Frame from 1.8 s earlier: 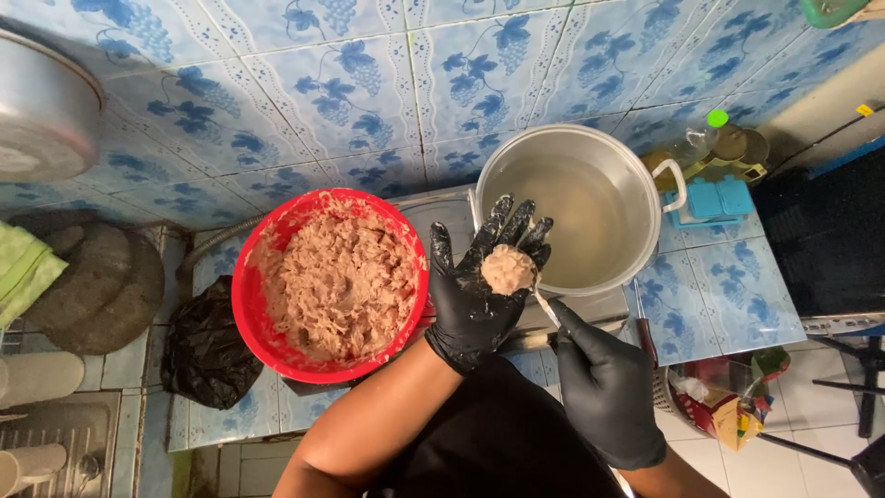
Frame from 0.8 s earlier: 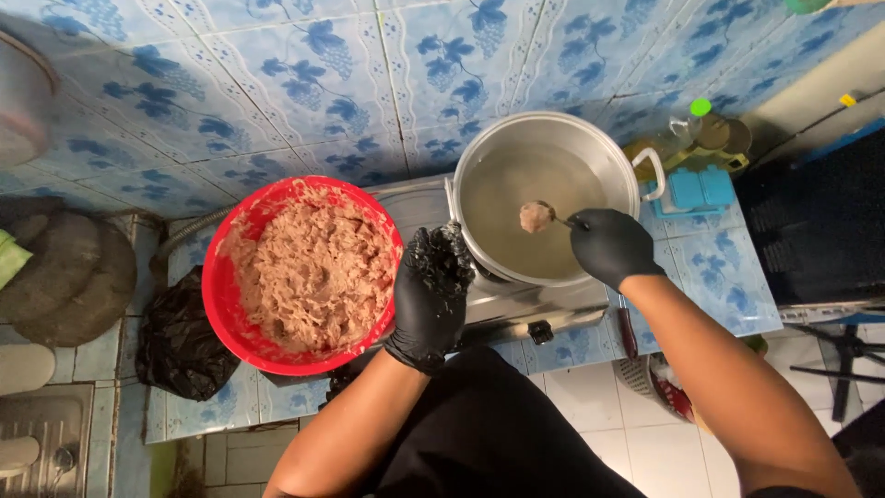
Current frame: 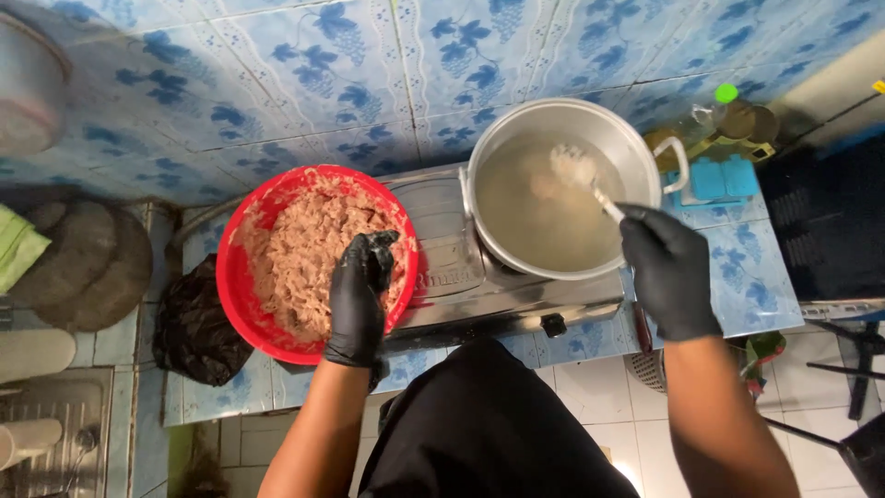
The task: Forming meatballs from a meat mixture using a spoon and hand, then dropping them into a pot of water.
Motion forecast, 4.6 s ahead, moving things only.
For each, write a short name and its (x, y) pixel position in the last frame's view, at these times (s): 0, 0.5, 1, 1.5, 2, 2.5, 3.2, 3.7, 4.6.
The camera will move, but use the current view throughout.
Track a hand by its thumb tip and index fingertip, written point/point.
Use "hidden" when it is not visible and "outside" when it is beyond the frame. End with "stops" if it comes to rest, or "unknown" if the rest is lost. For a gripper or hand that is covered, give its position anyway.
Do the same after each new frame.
metal spoon: (602, 199) (421, 293) (405, 285) (402, 275) (371, 298) (371, 307) (349, 308) stops
pink meatball: hidden hidden hidden hidden hidden hidden (300, 299) (313, 302) (328, 294)
left hand: (362, 239)/(383, 237) (382, 309)/(349, 272) (373, 300)/(361, 277) (343, 305)/(341, 280) (341, 315)/(335, 288) (358, 318)/(351, 282) (303, 316)/(287, 275) (320, 309)/(314, 284) (337, 305)/(321, 271)
right hand: (627, 227)/(615, 212) (446, 302)/(427, 287) (422, 300)/(407, 283) (414, 292)/(405, 273) (380, 306)/(381, 306) (378, 309)/(371, 303) (362, 316)/(360, 318) (375, 316)/(362, 305) (387, 326)/(368, 315)

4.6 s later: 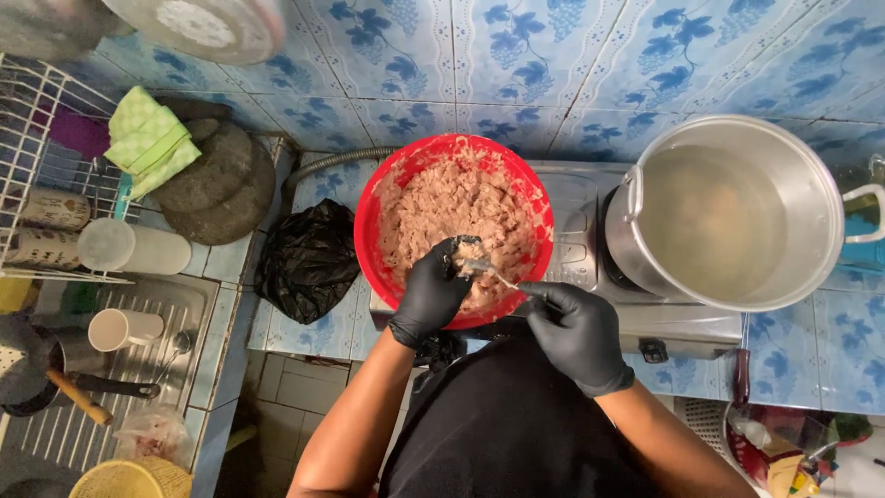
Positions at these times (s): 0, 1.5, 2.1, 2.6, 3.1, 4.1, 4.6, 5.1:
metal spoon: (505, 281) (499, 273) (513, 241) (476, 244) (483, 229) (487, 257) (480, 263) (483, 250)
pink meatball: (467, 257) (462, 251) (422, 249) (400, 253) (397, 242) (443, 243) (439, 241) (448, 230)
left hand: (476, 271)/(464, 234) (448, 226)/(466, 223) (421, 241)/(417, 231) (393, 227)/(401, 221) (383, 224)/(393, 218) (426, 212)/(447, 210) (422, 206)/(448, 193) (424, 192)/(451, 207)
right hand: (539, 303)/(523, 287) (529, 299)/(515, 286) (527, 261)/(519, 250) (480, 254)/(471, 249) (506, 244)/(495, 231) (529, 270)/(509, 257) (514, 281)/(499, 270) (510, 271)/(495, 264)

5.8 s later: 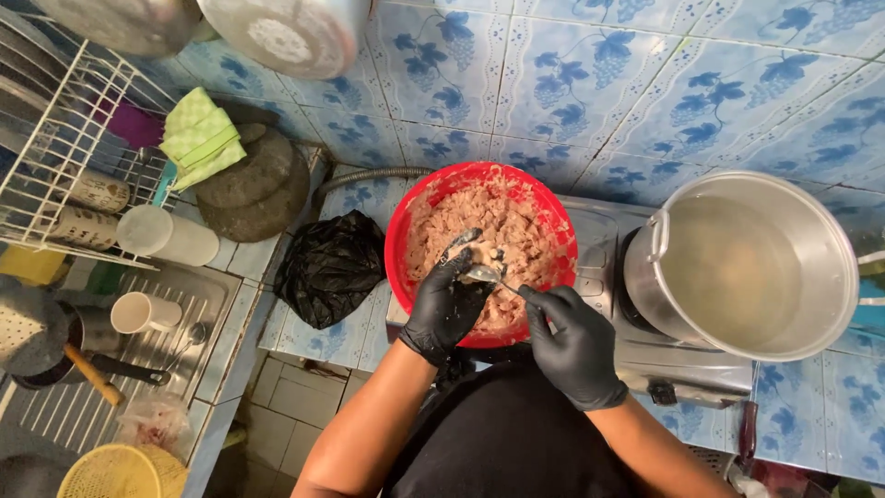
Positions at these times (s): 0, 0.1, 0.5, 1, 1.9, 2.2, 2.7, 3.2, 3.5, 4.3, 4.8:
metal spoon: (506, 286) (505, 291) (513, 272) (504, 274) (509, 279) (510, 282) (511, 296) (531, 263) (503, 296) (509, 277) (513, 293)
pink meatball: (480, 259) (477, 261) (473, 264) (470, 266) (467, 266) (482, 279) (479, 276) (475, 271) (472, 289) (466, 282) (472, 275)
left hand: (468, 248)/(475, 243) (464, 248)/(473, 236) (458, 245)/(481, 228) (448, 236)/(476, 229) (431, 222)/(470, 212) (463, 224)/(506, 227) (476, 226)/(501, 236) (462, 230)/(495, 235) (463, 233)/(501, 241) (448, 225)/(471, 242) (463, 228)/(482, 253)
right hand: (530, 304)/(521, 299) (536, 308)/(527, 300) (541, 314)/(530, 287) (531, 309)/(517, 291) (535, 322)/(517, 292) (541, 312)/(526, 290) (543, 317)/(529, 306) (560, 293)/(546, 280) (533, 318)/(518, 308) (540, 298)/(525, 289) (548, 300)/(532, 298)

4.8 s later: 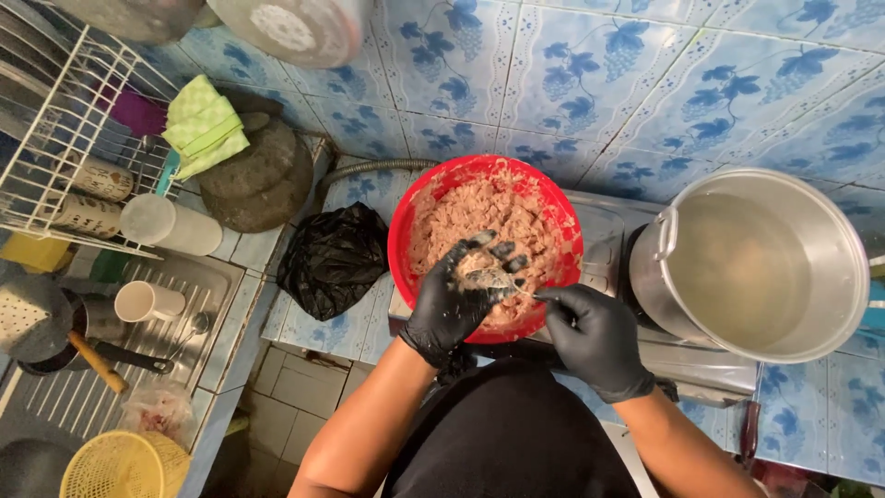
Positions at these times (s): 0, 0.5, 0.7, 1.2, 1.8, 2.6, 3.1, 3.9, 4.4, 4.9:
metal spoon: (519, 289) (528, 273) (524, 279) (510, 303) (535, 289) (568, 293) (511, 299) (543, 295) (535, 316) (574, 293)
pink meatball: (477, 270) (474, 271) (475, 269) (470, 264) (477, 271) (483, 282) (474, 293) (491, 291) (482, 280) (480, 272)
left hand: (470, 222)/(488, 247) (464, 237)/(484, 240) (463, 236)/(480, 245) (460, 237)/(480, 235) (466, 236)/(491, 237) (473, 254)/(517, 254) (454, 242)/(509, 242) (474, 240)/(518, 238) (457, 234)/(485, 230) (468, 246)/(484, 234)
right hand: (554, 296)/(538, 294) (567, 290)/(549, 283) (564, 298)/(541, 289) (554, 317)/(537, 304) (573, 308)/(556, 303) (604, 311)/(591, 297) (545, 330)/(531, 303) (568, 316)/(559, 301) (574, 326)/(570, 326) (600, 324)/(590, 294)

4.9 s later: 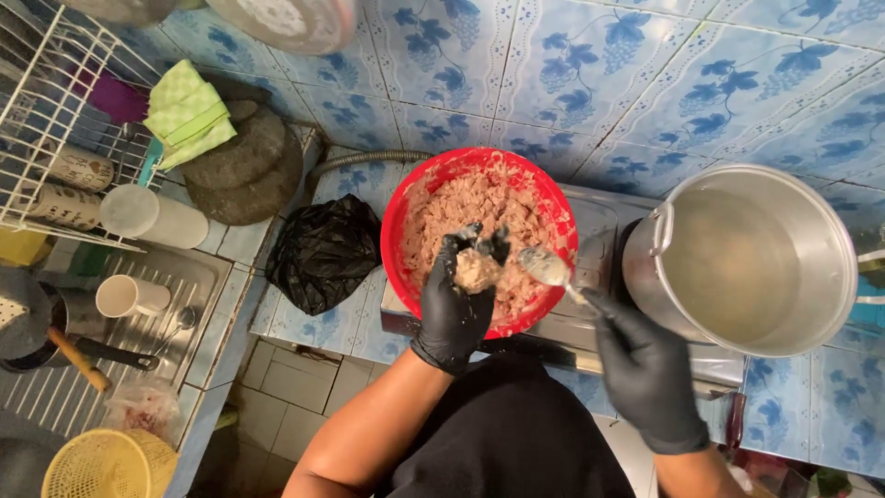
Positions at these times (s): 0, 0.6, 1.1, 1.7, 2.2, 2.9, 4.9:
metal spoon: (571, 290) (517, 310) (530, 287) (548, 287) (560, 307) (622, 325) (729, 373)
pink meatball: (476, 270) (492, 279) (495, 263) (505, 274) (515, 267) (563, 311) (692, 329)
left hand: (464, 243)/(480, 231) (477, 316)/(489, 242) (452, 230)/(499, 232) (498, 239)/(530, 239) (508, 246)/(534, 240) (544, 284)/(582, 293) (565, 291)/(599, 281)
right hand: (596, 321)/(586, 291) (536, 331)/(521, 307) (557, 308)/(542, 288) (582, 318)/(567, 296) (603, 338)/(586, 314) (664, 362)/(650, 324) (759, 412)/(739, 376)

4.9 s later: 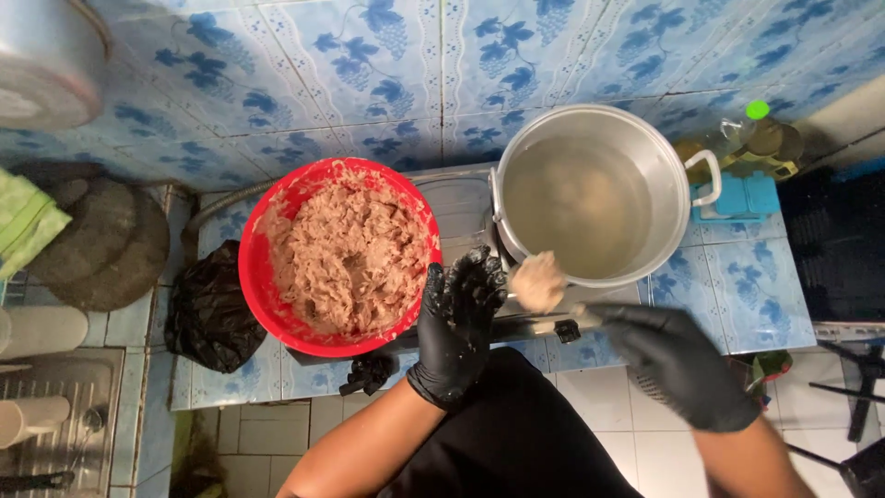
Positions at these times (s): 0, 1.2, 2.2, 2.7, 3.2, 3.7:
metal spoon: (575, 314) (609, 211) (413, 263) (404, 254) stops
pink meatball: (536, 282) (578, 205) hidden hidden hidden hidden
red bowl of meat mixture: (340, 257) (340, 257) (355, 247) (358, 250) (351, 256) (351, 259)
left hand: (435, 278)/(470, 257) (402, 267)/(421, 269) (258, 237)/(238, 226) (272, 210)/(265, 202) (315, 178)/(308, 148) (352, 173)/(335, 164)
right hand: (606, 343)/(584, 314) (626, 222)/(617, 214) (417, 268)/(418, 264) (428, 271)/(418, 259) stops

